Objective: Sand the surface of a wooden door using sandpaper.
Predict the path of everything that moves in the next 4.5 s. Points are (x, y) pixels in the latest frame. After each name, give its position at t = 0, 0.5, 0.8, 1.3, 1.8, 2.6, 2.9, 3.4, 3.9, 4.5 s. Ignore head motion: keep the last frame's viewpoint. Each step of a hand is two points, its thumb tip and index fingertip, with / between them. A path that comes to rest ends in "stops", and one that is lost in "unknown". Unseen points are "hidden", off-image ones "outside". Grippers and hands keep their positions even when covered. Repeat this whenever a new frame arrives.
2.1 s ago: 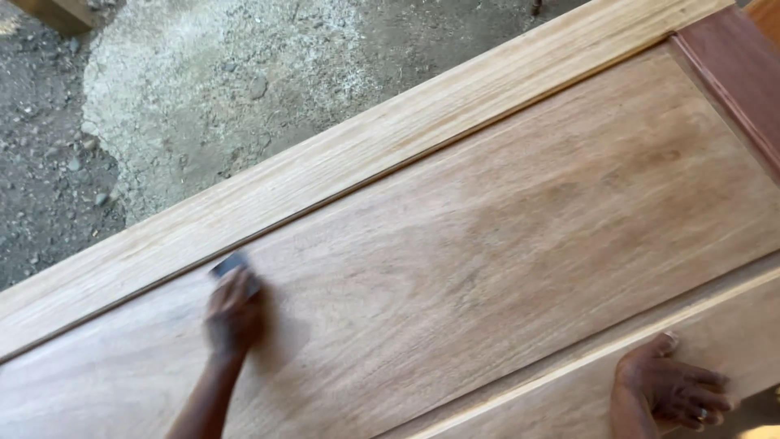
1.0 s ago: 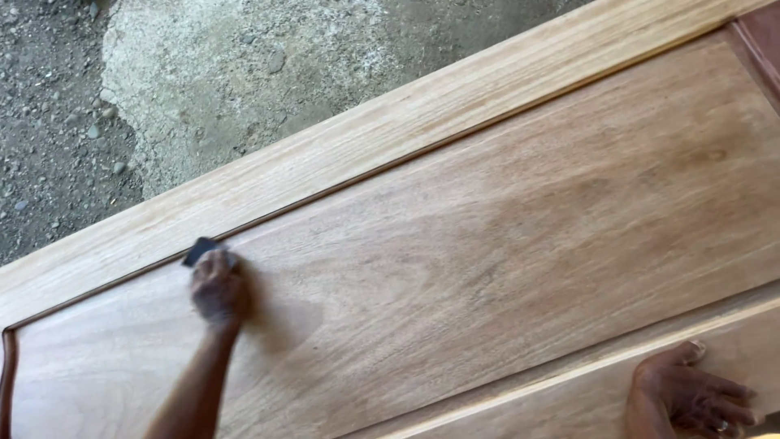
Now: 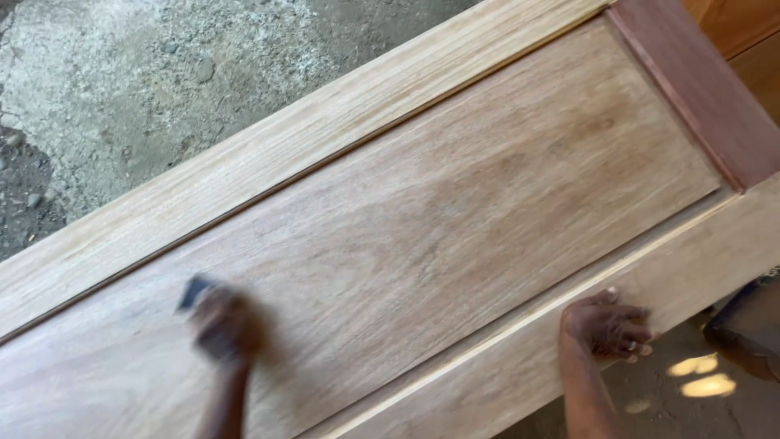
dark gray folded sandpaper: (199, 295) (454, 168) (466, 238) (431, 307) (622, 193) (671, 211) (584, 250) (681, 209) (613, 243) (665, 217)
left hand: (235, 297)/(222, 295) (473, 189)/(466, 177) (471, 270)/(473, 259) (430, 336)/(440, 316) (623, 230)/(623, 209) (657, 239)/(669, 225) (578, 279)/(588, 262) (670, 236)/(685, 220) (604, 268)/(619, 253) (653, 244)/(663, 231)
right hand: (613, 288)/(650, 316) (595, 297)/(638, 318) (567, 288)/(615, 278) (685, 266)/(737, 300) (687, 263)/(741, 294) (693, 261)/(746, 294) stops

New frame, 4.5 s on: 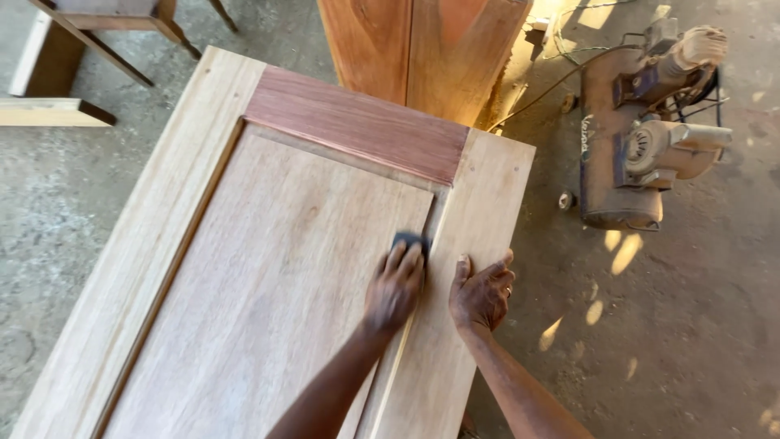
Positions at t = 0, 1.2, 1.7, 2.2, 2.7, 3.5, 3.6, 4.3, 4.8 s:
dark gray folded sandpaper: (411, 245) (396, 354) (441, 235) (447, 208) (410, 329) (384, 408) (377, 422) outside outside
left hand: (419, 275)/(419, 257) (400, 387)/(405, 354) (443, 255)/(445, 236) (446, 227)/(450, 211) (406, 339)/(414, 320) (387, 429)/(388, 407) outside/(382, 420) outside outside
right hand: (461, 256)/(514, 251) (460, 252)/(512, 249) (460, 257)/(513, 252) (460, 253)/(514, 249) (463, 252)/(515, 247) (464, 249)/(515, 245) (464, 249)/(515, 244) (471, 252)/(521, 248) (388, 413)/(403, 352)

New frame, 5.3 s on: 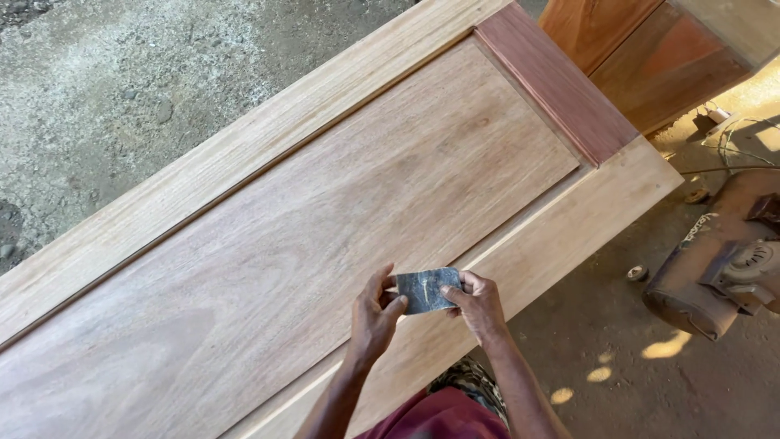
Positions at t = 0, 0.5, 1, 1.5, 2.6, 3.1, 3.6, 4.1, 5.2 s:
dark gray folded sandpaper: (427, 290) (446, 284) (438, 272) (432, 225) (432, 227) (440, 231) (426, 246) (477, 193) (572, 151)
left hand: (408, 296)/(391, 265) (431, 295)/(432, 285) (444, 286)/(444, 286) (430, 240)/(430, 229) (421, 234)/(409, 217) (416, 249)/(429, 222) (419, 272)/(421, 252) (478, 218)/(483, 197) (560, 177)/(568, 161)
right hand: (443, 286)/(443, 279) (460, 283)/(456, 274) (442, 297)/(435, 291) (503, 246)/(517, 242) (510, 240)/(522, 230) (446, 246)/(438, 229) (538, 233)/(560, 220) (558, 213)/(583, 209) (566, 211)/(598, 201)

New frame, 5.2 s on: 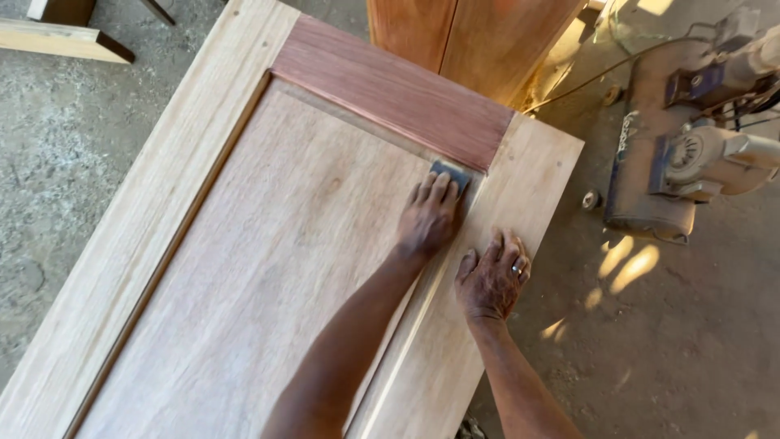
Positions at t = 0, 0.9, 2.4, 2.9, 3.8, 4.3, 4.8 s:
dark gray folded sandpaper: (447, 177) (449, 169) (259, 407) (389, 168) (401, 158) (322, 325) (399, 210)
left hand: (449, 212)/(449, 188) (451, 203)/(451, 180) (258, 434)/(268, 407) (390, 203)/(390, 182) (401, 194)/(401, 176) (330, 354)/(329, 332) (399, 245)/(401, 221)

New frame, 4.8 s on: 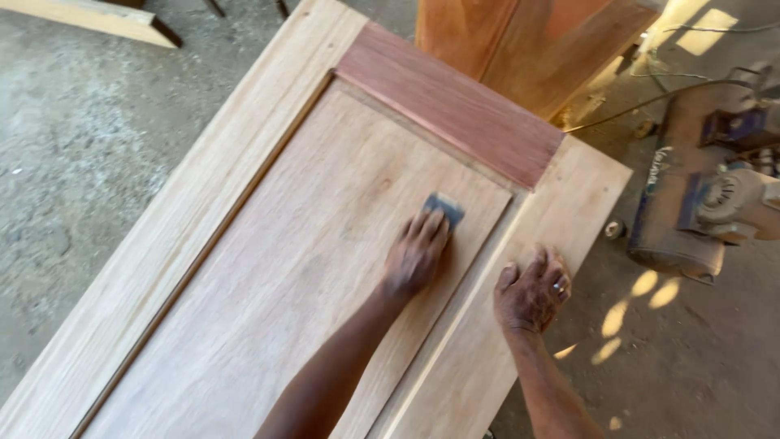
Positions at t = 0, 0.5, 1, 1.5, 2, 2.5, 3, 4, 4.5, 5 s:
dark gray folded sandpaper: (441, 212) (352, 343) (371, 284) (301, 295) (326, 294) (307, 251) (310, 257) (314, 238) (285, 208) (296, 236)
left hand: (438, 246)/(442, 223) (360, 374)/(358, 351) (373, 321)/(375, 297) (310, 326)/(308, 305) (329, 329)/(329, 304) (313, 279)/(313, 260) (316, 287)/(316, 266) (317, 266)/(319, 245) (291, 237)/(293, 219) (302, 267)/(305, 247)

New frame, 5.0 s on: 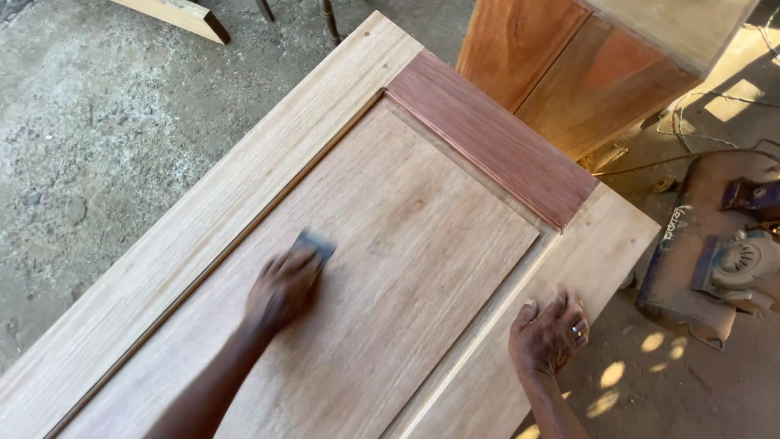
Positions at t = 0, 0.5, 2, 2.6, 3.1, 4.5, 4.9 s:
dark gray folded sandpaper: (313, 248) (408, 153) (404, 266) (386, 353) (504, 221) outside (320, 303)
left hand: (315, 279)/(320, 260) (405, 179)/(410, 168) (406, 287)/(410, 275) (384, 389)/(391, 363) (500, 251)/(505, 233) outside (322, 332)/(325, 306)
right hand: (530, 305)/(561, 286) (529, 299)/(558, 282) (530, 299)/(565, 283) (521, 295)/(562, 284) (508, 293)/(557, 285) (442, 285)/(483, 276) (446, 285)/(487, 276)

